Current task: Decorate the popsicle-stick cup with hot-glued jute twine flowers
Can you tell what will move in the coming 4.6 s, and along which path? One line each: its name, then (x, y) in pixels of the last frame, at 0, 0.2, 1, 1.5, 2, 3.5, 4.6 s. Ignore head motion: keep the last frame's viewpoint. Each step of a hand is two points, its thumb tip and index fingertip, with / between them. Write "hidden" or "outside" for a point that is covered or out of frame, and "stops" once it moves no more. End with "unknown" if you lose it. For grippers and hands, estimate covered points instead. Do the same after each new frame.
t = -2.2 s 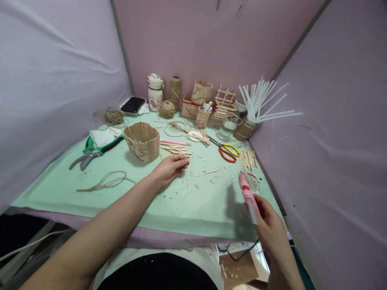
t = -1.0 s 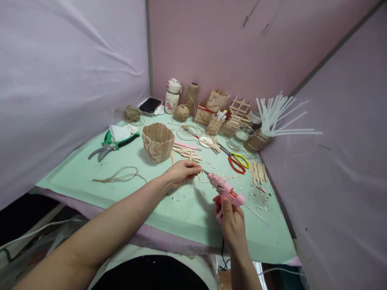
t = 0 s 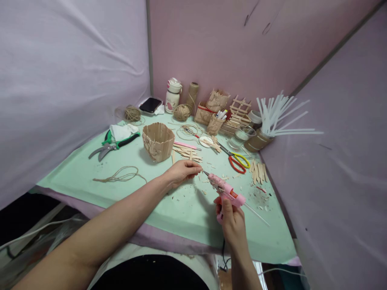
pink hot glue gun: (226, 193) (226, 193) (252, 213) stops
small wooden petal decoration: (201, 169) (201, 168) (199, 160) stops
left hand: (206, 170)/(201, 169) (206, 168)/(201, 168) (202, 161)/(197, 161) (202, 161)/(197, 162) (201, 165)/(198, 166) (202, 164)/(198, 165) (201, 160)/(198, 162)
right hand: (224, 195)/(214, 203) (224, 196)/(214, 203) (225, 187)/(223, 188) (201, 173)/(199, 176) (202, 164)/(201, 165) (202, 164)/(201, 167) (202, 161)/(200, 165)

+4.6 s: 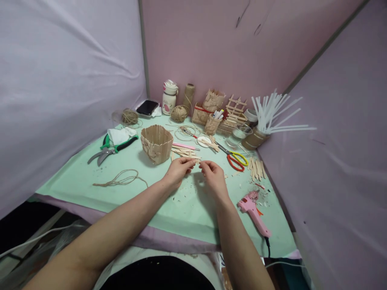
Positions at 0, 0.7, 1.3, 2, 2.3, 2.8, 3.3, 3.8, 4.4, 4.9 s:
popsicle-stick cup: (157, 144) (157, 144) (157, 144) (157, 144) (157, 144) (157, 144) (162, 150) (155, 146) (139, 141) (140, 138)
small wooden petal decoration: (198, 162) (199, 164) (197, 164) (197, 165) (198, 164) (200, 166) (199, 166) (185, 165) (155, 145) (193, 172)
left hand: (200, 160)/(197, 162) (199, 160)/(197, 163) (198, 160)/(196, 164) (200, 160)/(196, 165) (198, 160)/(197, 164) (182, 147)/(182, 147) (173, 144)/(167, 146) (160, 132)/(163, 126) (146, 127)/(154, 121) (145, 128)/(150, 117)
right hand: (201, 161)/(199, 165) (198, 165)/(198, 171) (198, 165)/(196, 168) (198, 166)/(197, 170) (199, 165)/(198, 171) (200, 165)/(199, 170) (199, 166)/(198, 171) (185, 164)/(184, 169) (157, 145)/(157, 152) (195, 174)/(195, 179)

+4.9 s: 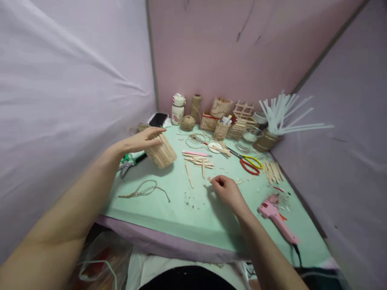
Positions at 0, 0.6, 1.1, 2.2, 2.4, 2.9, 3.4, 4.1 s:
pink hot glue gun: (273, 213) (273, 213) (273, 213) (282, 201) (244, 200) (211, 193) (208, 192) (206, 191)
popsicle-stick cup: (161, 151) (176, 159) (181, 168) (177, 178) (175, 177) (170, 181) stops
small wooden petal decoration: (210, 180) (219, 186) (223, 197) stops
left hand: (163, 141)/(165, 130) (175, 147)/(177, 135) (179, 156)/(180, 145) (181, 159)/(182, 150) (181, 156)/(183, 150) stops
right hand: (212, 181)/(212, 186) (225, 187)/(220, 189) (239, 189)/(233, 187) (275, 209)/(263, 201) (244, 208)/(230, 204) (209, 203)/(201, 192) (207, 200)/(200, 192) (206, 199)/(199, 191)

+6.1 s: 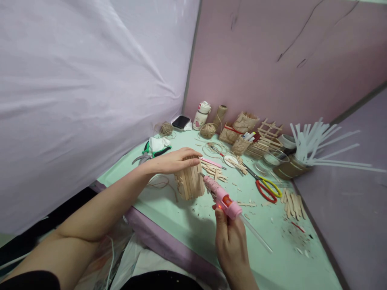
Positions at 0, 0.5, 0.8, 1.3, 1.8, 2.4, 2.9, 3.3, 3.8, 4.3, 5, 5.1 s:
pink hot glue gun: (223, 199) (273, 237) (302, 259) (303, 265) stops
small wooden petal decoration: (232, 213) (232, 213) (232, 213) (231, 207) (234, 209) (240, 212) (215, 188) (203, 170) (200, 168) stops

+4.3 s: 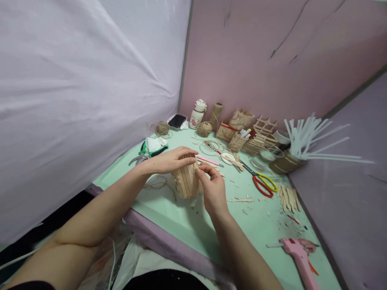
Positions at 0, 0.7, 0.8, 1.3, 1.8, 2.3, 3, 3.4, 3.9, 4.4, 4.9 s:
popsicle-stick cup: (186, 180) (185, 180) (185, 180) (185, 179) (186, 180) (186, 178) (179, 163) (182, 163) (179, 160) stops
small wooden petal piece: hidden hidden hidden hidden hidden hidden hidden hidden (251, 193) (248, 192) (242, 183)
left hand: (197, 159)/(199, 154) (197, 159)/(199, 154) (197, 159)/(199, 154) (197, 159)/(200, 154) (198, 160)/(200, 155) (196, 161)/(199, 154) (187, 166)/(195, 148) (197, 164)/(203, 145) (240, 183)/(242, 185) (237, 181)/(240, 185) (240, 188)/(236, 184)
right hand: (197, 169)/(198, 169) (197, 169)/(202, 166) (197, 169)/(202, 166) (199, 170)/(203, 167) (197, 170)/(203, 167) (205, 171)/(205, 170) (210, 194)/(210, 191) (263, 198)/(260, 199) (254, 192)/(251, 193) (252, 191)/(248, 191) (246, 184)/(242, 181)

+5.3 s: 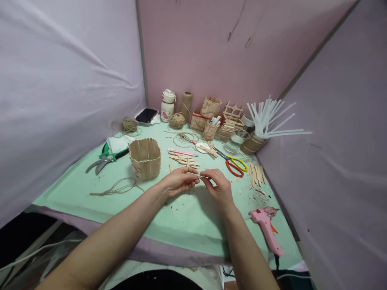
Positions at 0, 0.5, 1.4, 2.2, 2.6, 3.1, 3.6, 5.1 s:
pink hot glue gun: (265, 224) (265, 224) (265, 224) (265, 224) (265, 224) (263, 218) (261, 213) (225, 196)
small wooden petal piece: (198, 176) (200, 171) (198, 176) (194, 174) (193, 173) (193, 171) (194, 172) (196, 177)
right hand: (203, 177)/(198, 176) (203, 174)/(203, 170) (202, 175)/(203, 176) (201, 181)/(200, 182) (208, 178)/(203, 175) (260, 217)/(268, 214) (259, 216)/(263, 215) (226, 203)/(215, 211)

